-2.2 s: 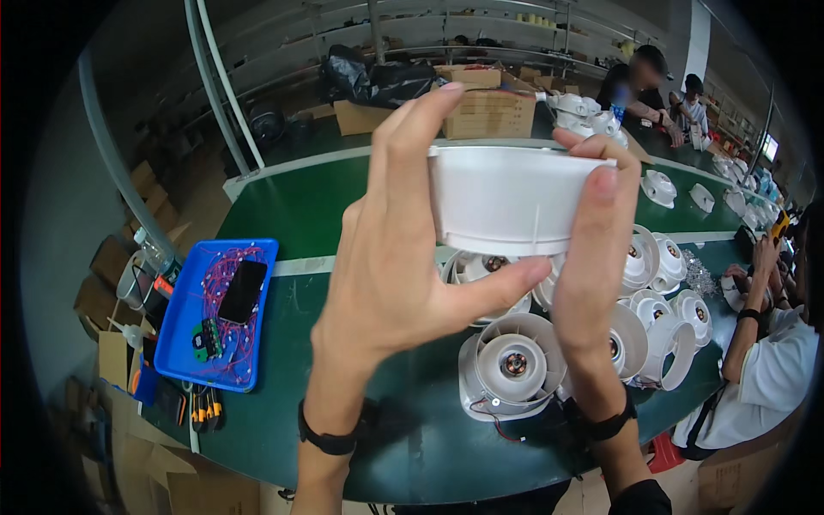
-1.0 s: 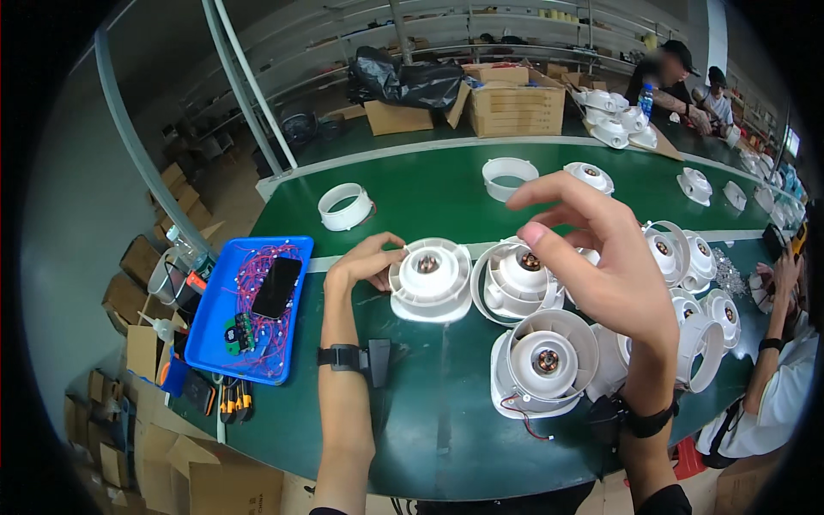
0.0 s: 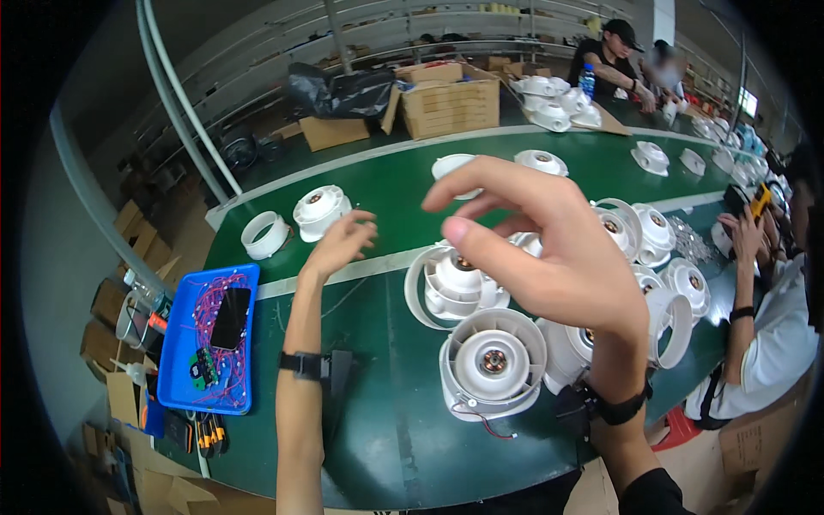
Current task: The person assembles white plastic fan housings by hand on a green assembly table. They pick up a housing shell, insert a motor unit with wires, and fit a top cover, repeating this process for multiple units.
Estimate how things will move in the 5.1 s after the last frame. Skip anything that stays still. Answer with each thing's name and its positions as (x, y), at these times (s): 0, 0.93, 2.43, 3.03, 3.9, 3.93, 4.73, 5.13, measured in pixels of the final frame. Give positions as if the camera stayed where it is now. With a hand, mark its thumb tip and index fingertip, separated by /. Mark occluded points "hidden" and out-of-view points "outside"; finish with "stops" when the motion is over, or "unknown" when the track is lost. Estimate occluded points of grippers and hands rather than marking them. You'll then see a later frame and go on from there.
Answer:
white plastic ring shell with wire: (448, 288) (406, 209) (425, 255) (425, 247) (412, 231) (402, 232) (408, 235) (416, 250)
left hand: (373, 230)/(369, 215) (301, 178)/(301, 129) (332, 170)/(382, 166) (425, 237)/(382, 161) (336, 183)/(353, 129) (343, 188)/(355, 129) (460, 303)/(370, 111) (415, 211)/(401, 164)
right hand: (460, 229)/(442, 211) (450, 154)/(454, 151) (463, 185)/(442, 209) (465, 202)/(475, 216) (452, 236)/(413, 205) (445, 242)/(406, 205) (474, 198)/(525, 268) (447, 198)/(497, 256)

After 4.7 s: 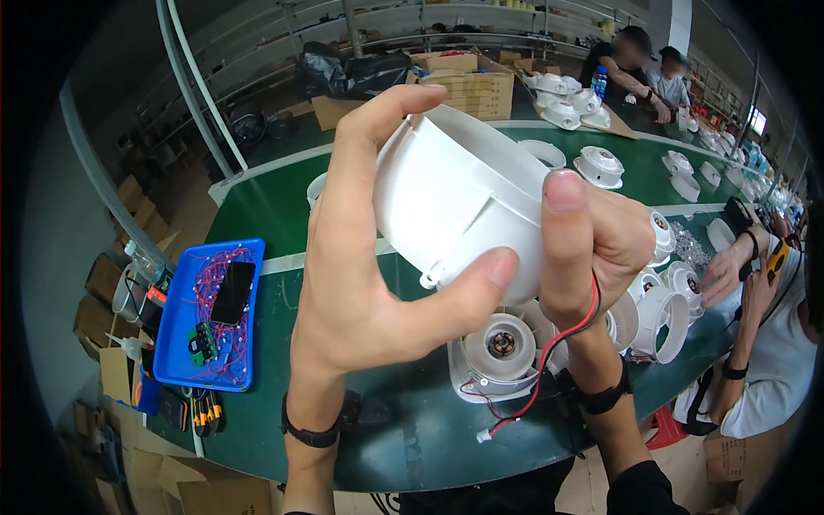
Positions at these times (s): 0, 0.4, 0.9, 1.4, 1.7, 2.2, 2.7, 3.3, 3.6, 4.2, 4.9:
white plastic ring shell with wire: (463, 203) (465, 220) (452, 266) (479, 229) (477, 224) (476, 220) (472, 241) (497, 239) (512, 219) (411, 149) (434, 187)
left hand: (505, 270)/(426, 89) (463, 185)/(446, 143) (408, 245)/(423, 239) (378, 166)/(399, 151) (422, 163)/(444, 145) (457, 296)/(436, 128) (438, 292)/(449, 189) (411, 192)/(422, 152) (342, 132)/(355, 155) (458, 251)/(317, 41) (423, 227)/(380, 172)
right hand: (517, 179)/(553, 247) (491, 177)/(527, 235) (457, 203)/(480, 245) (497, 162)/(513, 222) (537, 142)/(537, 218) (529, 147)/(534, 210) (506, 168)/(527, 226) (544, 144)/(558, 216) (591, 135)/(574, 214) (549, 144)/(559, 69) (477, 210)/(474, 188)

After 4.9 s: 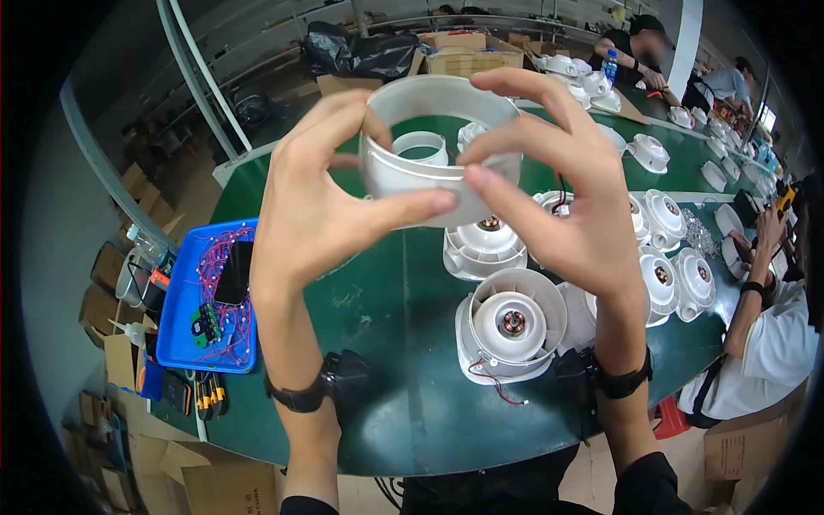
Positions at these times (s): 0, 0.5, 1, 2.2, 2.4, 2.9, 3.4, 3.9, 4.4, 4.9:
white plastic ring shell with wire: (440, 151) (313, 191) (291, 197) stops
white fan motor base: (487, 245) (487, 245) (496, 248) (350, 189) (350, 175) (330, 196) stops
left hand: (428, 198)/(382, 142) (316, 201)/(294, 193) (472, 247)/(472, 235) (380, 197)/(372, 186) (366, 189)/(358, 178) (360, 226)/(355, 218) (224, 257)/(216, 248) (231, 275)/(221, 261) (240, 264)/(225, 257) (241, 254)/(225, 254)
right hand: (486, 178)/(482, 155) (497, 156)/(480, 146) (505, 140)/(496, 126) (496, 164)/(474, 144) (497, 172)/(474, 150) (485, 230)/(445, 174) (498, 245)/(451, 194) (480, 259)/(443, 221) (485, 257)/(448, 223) (480, 263)/(445, 233)

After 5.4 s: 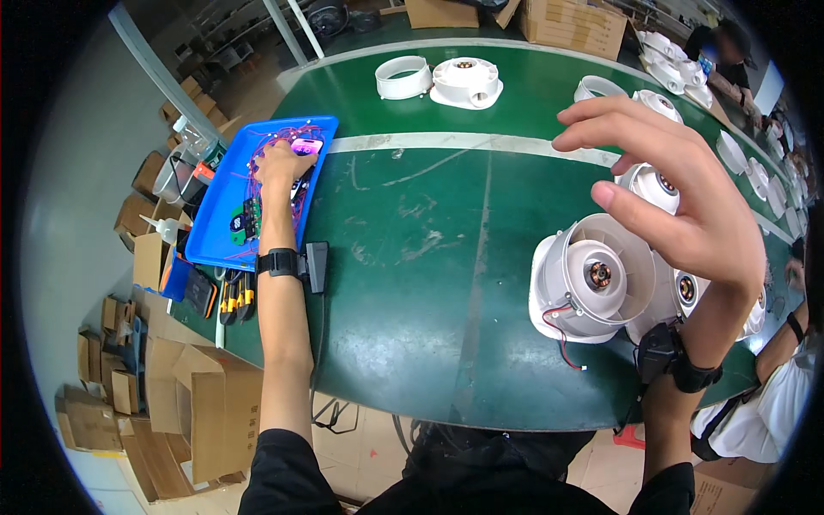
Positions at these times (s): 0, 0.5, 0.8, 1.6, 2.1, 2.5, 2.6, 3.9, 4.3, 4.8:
white plastic ring shell with wire: (601, 272) (601, 272) (601, 272) (601, 272) (594, 266) (610, 118) (639, 122) (749, 130) (649, 51) (642, 74)
left hand: (314, 161)/(283, 147) (306, 166)/(284, 145) (307, 167)/(283, 138) (400, 155)/(401, 148) (550, 290)/(548, 262) (512, 29)/(485, 80) (567, 28)/(542, 79) (669, 230)/outside (526, 117)/(534, 7) (571, 130)/(618, 36)
right hand: (613, 195)/(576, 148) (618, 194)/(582, 146) (621, 194)/(586, 146) (617, 192)/(586, 148) (635, 183)/(609, 137) (653, 115)/(641, 101) (677, 91)/(668, 116) (783, 132)/(764, 138) (725, 59)/(686, 49) (630, 107)/(641, 100)

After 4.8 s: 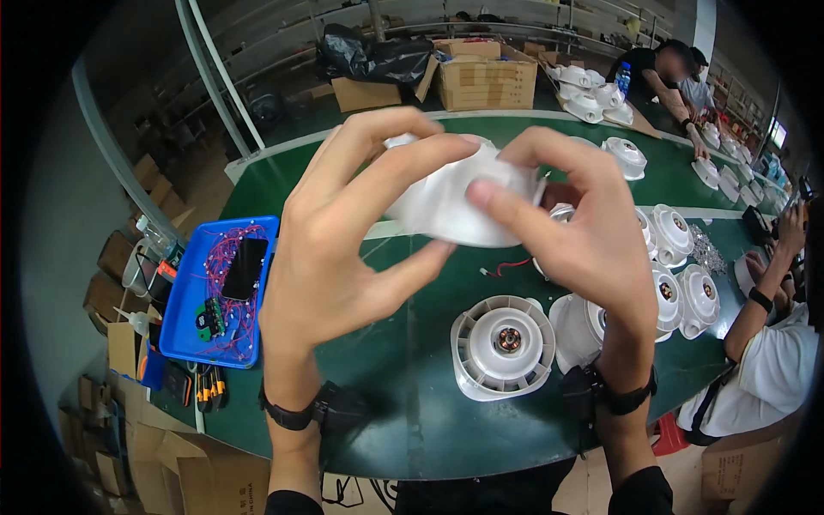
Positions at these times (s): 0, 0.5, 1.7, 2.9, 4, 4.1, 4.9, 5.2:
white plastic ring shell with wire: (461, 191) (472, 155) (307, 198) (296, 198) stops
left hand: (432, 237)/(457, 143) (452, 218)/(413, 88) (320, 207)/(306, 192) (387, 198)/(382, 174) (248, 264)/(223, 244) (244, 271)/(228, 258) (238, 281)/(232, 268) (243, 273)/(234, 267)
right hand: (486, 198)/(504, 181) (519, 141)/(525, 177) (516, 223)/(495, 213) (455, 252)/(461, 239) (521, 237)/(498, 232) (516, 238)/(493, 234) (508, 249)/(485, 244) (502, 250)/(483, 243)

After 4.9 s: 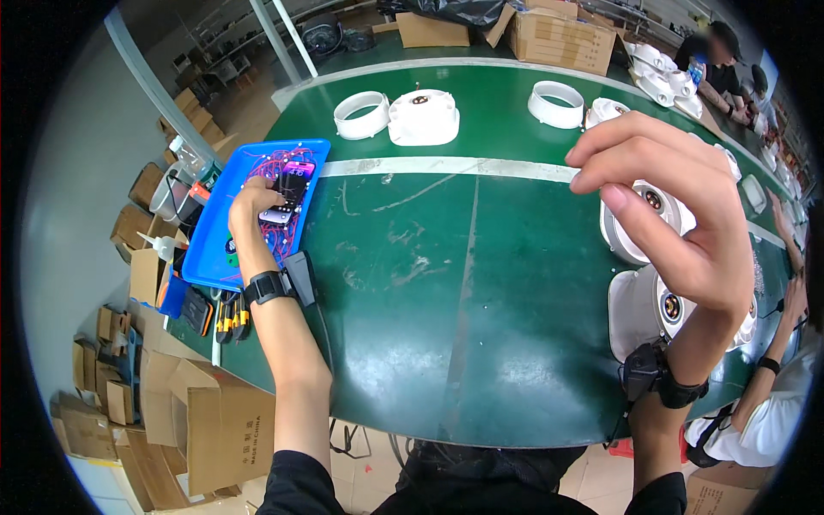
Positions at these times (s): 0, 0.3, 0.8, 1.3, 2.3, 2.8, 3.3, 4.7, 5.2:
white plastic ring shell with wire: (640, 224) (640, 224) (640, 224) (640, 224) (640, 224) (635, 219) (547, 219) (587, 126) (649, 83)
white fan motor base: (645, 212) (645, 212) (645, 212) (645, 212) (645, 212) (641, 217) (541, 239) (641, 308) (641, 308)
left hand: (280, 205)/(275, 192) (287, 197)/(278, 191) (304, 191)/(280, 172) (307, 188)/(280, 173) (441, 179)/(455, 148) (605, 242)/(621, 221) (507, 253)/(493, 230) (496, 214)/(436, 38) (533, 9)/outside
right hand: (623, 199)/(599, 188) (617, 199)/(596, 187) (612, 201)/(592, 188) (613, 203)/(596, 189) (797, 218)/(781, 195) (795, 231)/(776, 199) (752, 210)/(722, 180) (552, 92)/(596, 160) (604, 28)/(605, 108)

